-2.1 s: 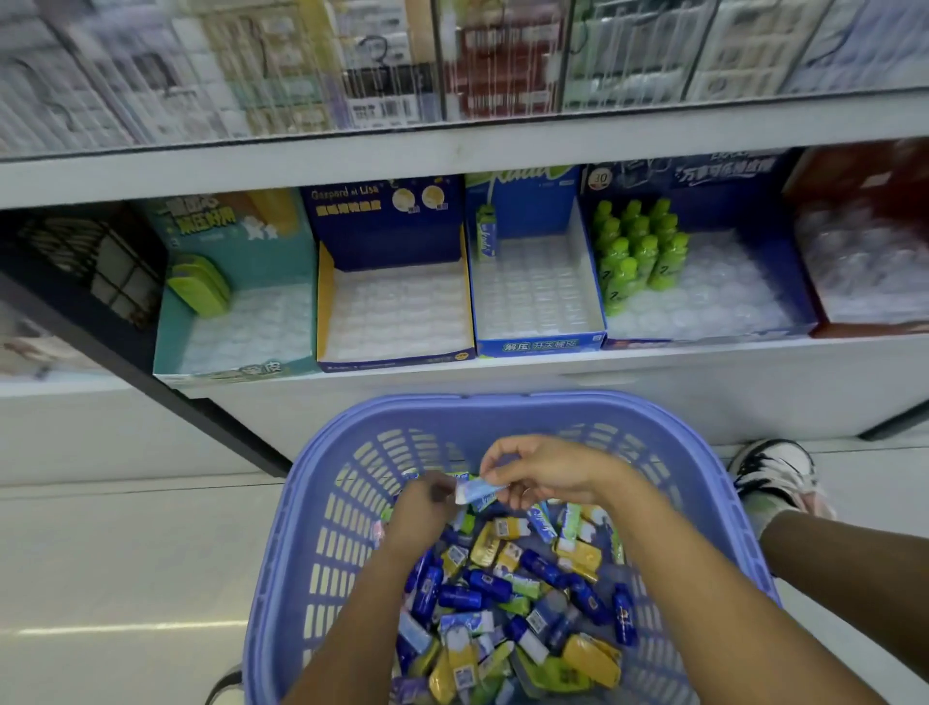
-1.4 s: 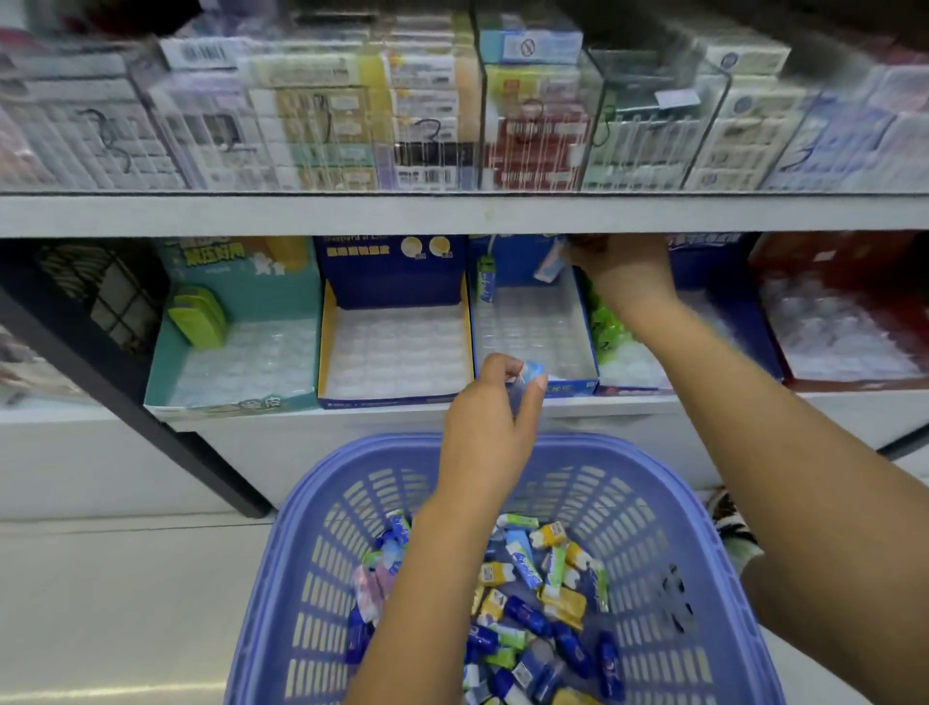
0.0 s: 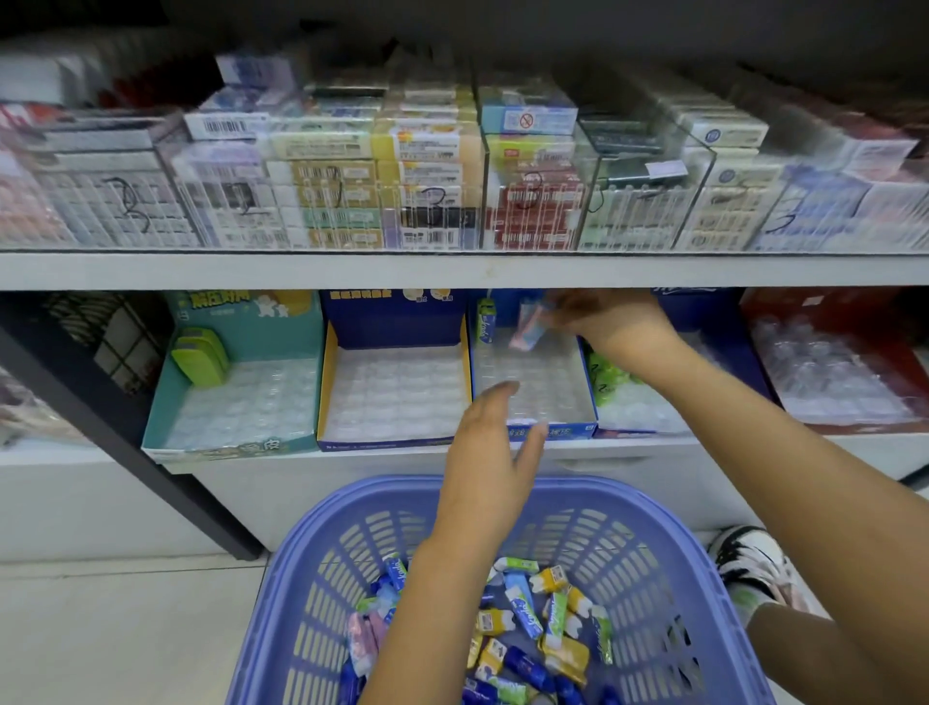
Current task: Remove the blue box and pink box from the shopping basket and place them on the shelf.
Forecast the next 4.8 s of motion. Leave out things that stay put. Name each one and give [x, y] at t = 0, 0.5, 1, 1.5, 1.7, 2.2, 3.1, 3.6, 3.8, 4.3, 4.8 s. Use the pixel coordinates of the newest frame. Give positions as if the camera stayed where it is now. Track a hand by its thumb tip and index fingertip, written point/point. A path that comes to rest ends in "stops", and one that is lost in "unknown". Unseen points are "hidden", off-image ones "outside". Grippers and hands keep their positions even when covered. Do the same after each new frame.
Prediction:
green and blue box: hidden hidden hidden hidden hidden [500, 568] [512, 306] [506, 320] [506, 321] [502, 321] hidden
green and blue box: hidden hidden hidden hidden hidden [472, 554] [461, 429] [469, 426] [468, 425] [487, 402] [511, 322]
left hand: [545, 419]/[522, 375] [541, 433]/[529, 391] [512, 488]/[499, 509] [473, 643]/[457, 584] [468, 627]/[455, 583] [484, 536]/[479, 562] [453, 414]/[475, 419] [461, 410]/[481, 403] [460, 412]/[469, 404] [486, 405]/[485, 388] [528, 454]/[517, 391]
right hand: [538, 316]/[546, 309] [529, 320]/[530, 316] [509, 482]/[535, 491] [517, 625]/[542, 588] [534, 625]/[533, 595] [487, 596]/[489, 564] [522, 293]/[530, 293] [505, 303]/[507, 302] [508, 297]/[513, 303] [506, 394]/[504, 382] [524, 307]/[518, 314]

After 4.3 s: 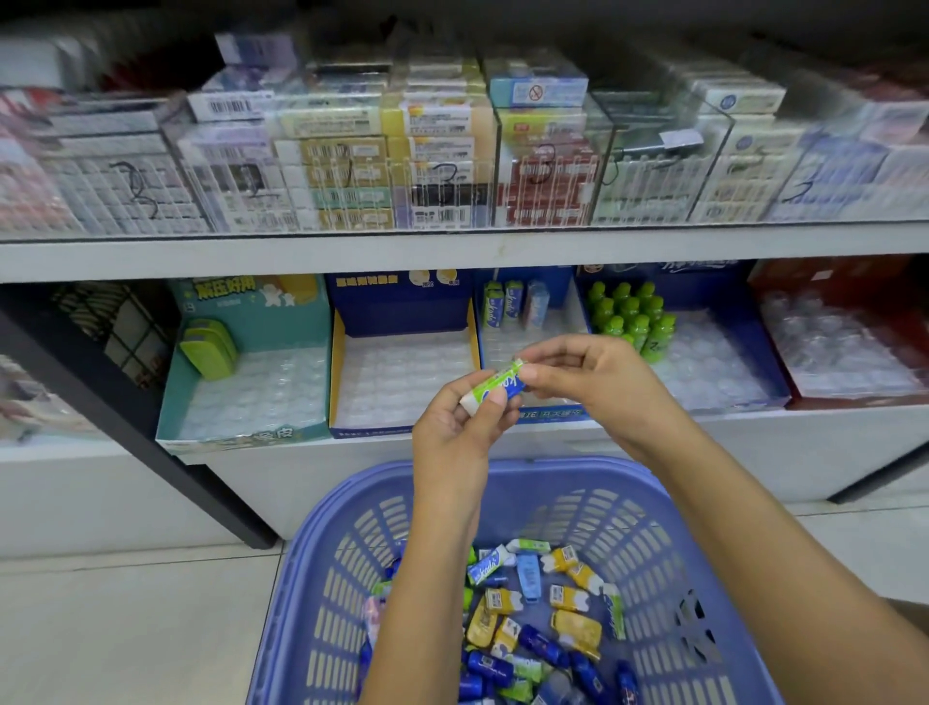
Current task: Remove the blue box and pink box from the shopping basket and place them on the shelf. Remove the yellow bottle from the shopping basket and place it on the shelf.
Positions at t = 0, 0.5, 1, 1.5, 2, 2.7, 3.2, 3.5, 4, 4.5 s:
green and blue box: [495, 387] [517, 305] stops
small yellow bottle with white top: hidden hidden hidden hidden hidden [554, 561] [550, 573] [538, 542] [458, 346] [358, 329]
small yellow bottle with white top: hidden hidden hidden hidden hidden hidden hidden [505, 565] [420, 437] [357, 429]
left hand: [498, 387]/[496, 371] [540, 435]/[527, 373] [545, 431]/[528, 371] [545, 435]/[528, 374] [538, 431]/[533, 384] [499, 616]/[498, 581] [497, 603]/[500, 587] [506, 557]/[502, 567] [406, 425]/[423, 437] [359, 423]/[356, 417]
right hand: [518, 376]/[516, 364] [532, 289]/[525, 296] [513, 278]/[515, 270] [511, 296]/[503, 294] [534, 287]/[522, 290] [551, 598]/[565, 549] [559, 576]/[565, 577] [539, 552]/[540, 546] [455, 355]/[466, 322] [359, 329]/[359, 317]

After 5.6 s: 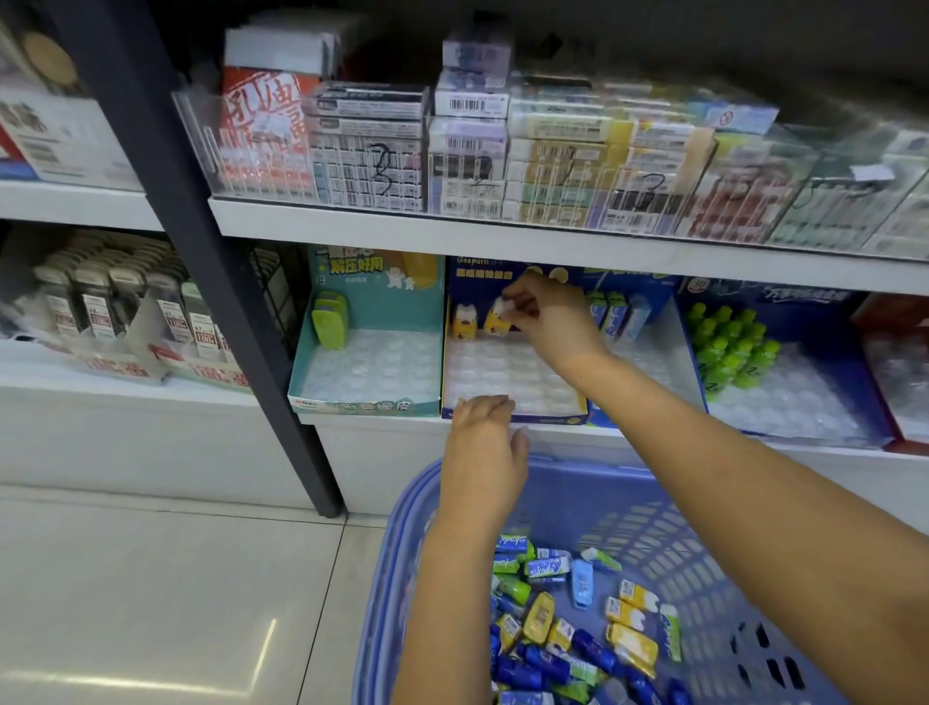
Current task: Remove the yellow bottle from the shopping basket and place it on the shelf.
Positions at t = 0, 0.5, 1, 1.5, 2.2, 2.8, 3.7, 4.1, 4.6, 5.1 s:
small yellow bottle with white top: hidden hidden [656, 601] [622, 607] [629, 571] [599, 420] [464, 332] stops
small yellow bottle with white top: hidden hidden hidden hidden [582, 562] [511, 434] [478, 414] [463, 404] [493, 359] [494, 332]
left hand: [519, 417]/[509, 387] [516, 417]/[506, 389] [556, 445]/[556, 450] [565, 653]/[570, 611] [605, 590]/[590, 555] [508, 410]/[524, 418] [472, 416]/[479, 394] [464, 407]/[479, 396] [468, 375]/[490, 367] [498, 418]/[498, 388]
right hand: [505, 313]/[505, 300] [498, 313]/[495, 301] [568, 440]/[580, 449] [633, 625]/[607, 583] [588, 572]/[602, 576] [561, 417]/[552, 409] [468, 330]/[454, 312] [473, 332]/[450, 297] [499, 370]/[492, 343] [500, 330]/[494, 314]

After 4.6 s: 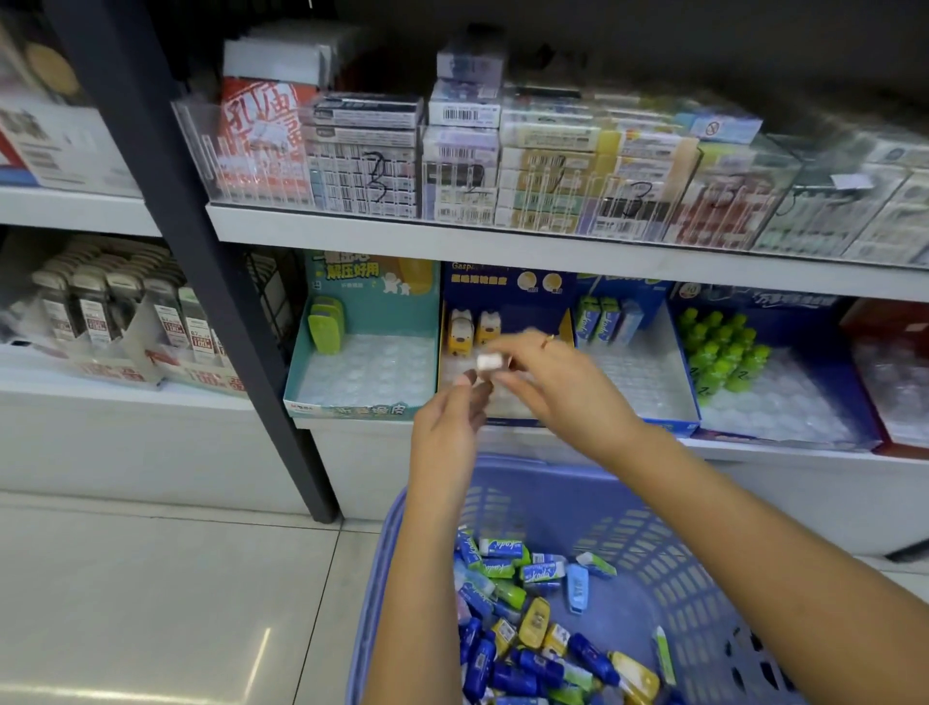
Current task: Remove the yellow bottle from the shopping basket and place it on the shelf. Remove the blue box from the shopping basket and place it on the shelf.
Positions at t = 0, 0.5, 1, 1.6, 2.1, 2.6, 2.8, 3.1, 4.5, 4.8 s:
small yellow bottle with white top: [488, 363] [489, 337] stops
green and blue box: [543, 571] [543, 571] [543, 571] [543, 571] [546, 580] [593, 520] [650, 408] [624, 318] [587, 328] [587, 328]
green and blue box: [501, 548] [501, 548] [501, 548] [501, 548] [506, 550] [567, 504] [600, 479] [584, 440] [628, 321] [612, 323]
left hand: [463, 379]/[485, 371] [492, 422]/[493, 392] [502, 412]/[502, 394] [500, 579]/[513, 549] [492, 571]/[503, 549] [561, 520]/[567, 522] [602, 461]/[614, 472] [587, 396]/[614, 421] [643, 438]/[632, 392] [641, 430]/[634, 392]
right hand: [494, 374]/[486, 347] [495, 335]/[489, 319] [503, 335]/[490, 307] [565, 584]/[546, 550] [550, 601]/[558, 594] [589, 507]/[576, 503] [646, 405]/[654, 387] [633, 311]/[636, 299] [636, 317]/[637, 306] [619, 316]/[619, 306]

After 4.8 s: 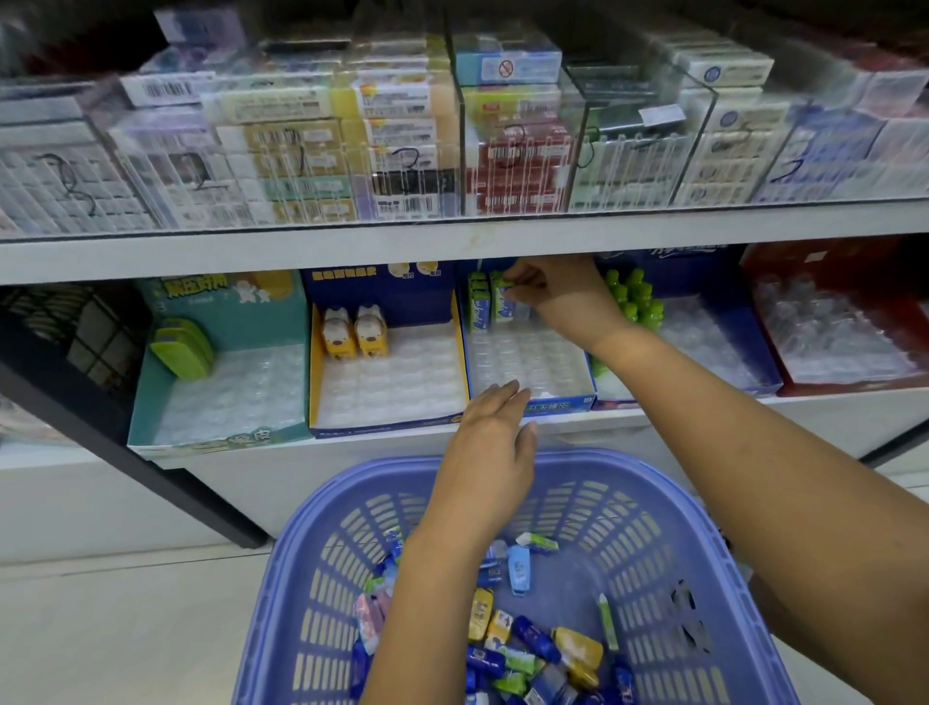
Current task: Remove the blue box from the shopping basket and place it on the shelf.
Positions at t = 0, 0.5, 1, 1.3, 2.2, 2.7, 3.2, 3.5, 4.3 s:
rounded light blue box: [518, 568] [518, 568] [518, 568] [516, 573] [567, 579] [567, 549] [485, 474] [335, 352] [296, 328]
rounded light blue box: hidden hidden hidden hidden hidden hidden [442, 474] [270, 426] [215, 430]
left hand: [529, 416]/[524, 373] [531, 418]/[527, 378] [442, 568]/[446, 570] [453, 599]/[465, 574] [497, 589]/[471, 552] [483, 584]/[470, 570] [438, 470]/[453, 479] [276, 407]/[294, 432] [208, 426]/[236, 450]
right hand: [508, 291]/[508, 280] [513, 316]/[504, 289] [518, 582]/[516, 552] [525, 594]/[515, 537] [555, 573]/[551, 562] [547, 525]/[532, 543] [463, 473]/[453, 460] [318, 343]/[323, 319] [297, 315]/[300, 304]

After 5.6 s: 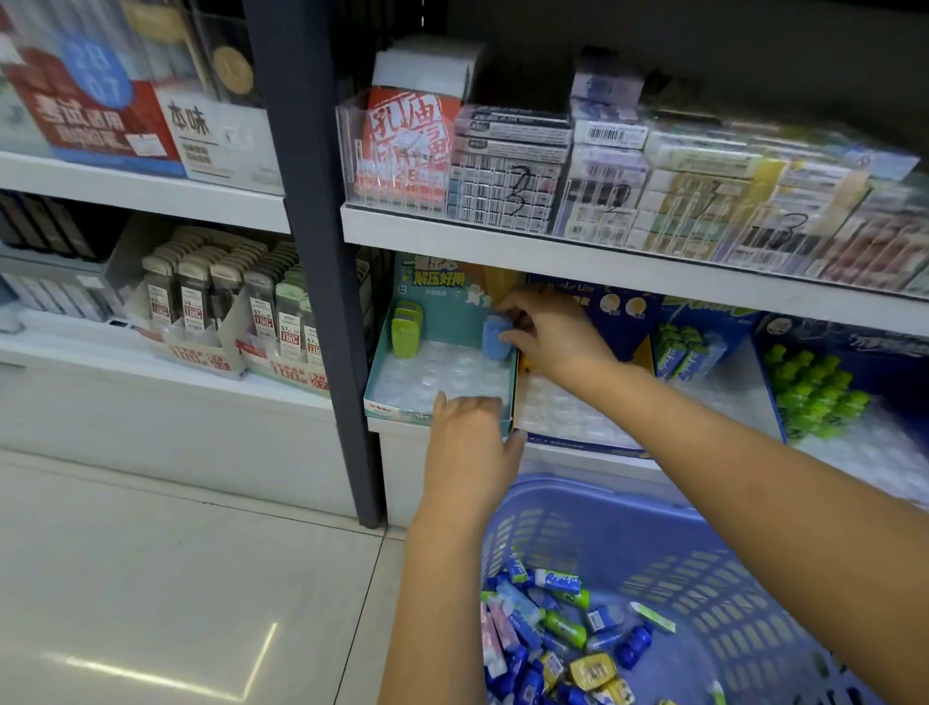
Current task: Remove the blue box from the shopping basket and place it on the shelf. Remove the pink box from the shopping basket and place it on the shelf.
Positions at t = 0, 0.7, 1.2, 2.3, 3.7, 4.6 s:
pink and blue box: hidden hidden hidden hidden [662, 452] [690, 416]
left hand: [520, 417]/[499, 391] [519, 422]/[502, 393] [516, 415]/[506, 385] [505, 616]/[495, 614] [665, 454]/[681, 458] [682, 433]/[691, 412]
right hand: [503, 331]/[497, 309] [493, 330]/[494, 330] [511, 338]/[505, 322] [535, 554]/[536, 541] [751, 400]/[749, 374] [718, 362]/[727, 382]

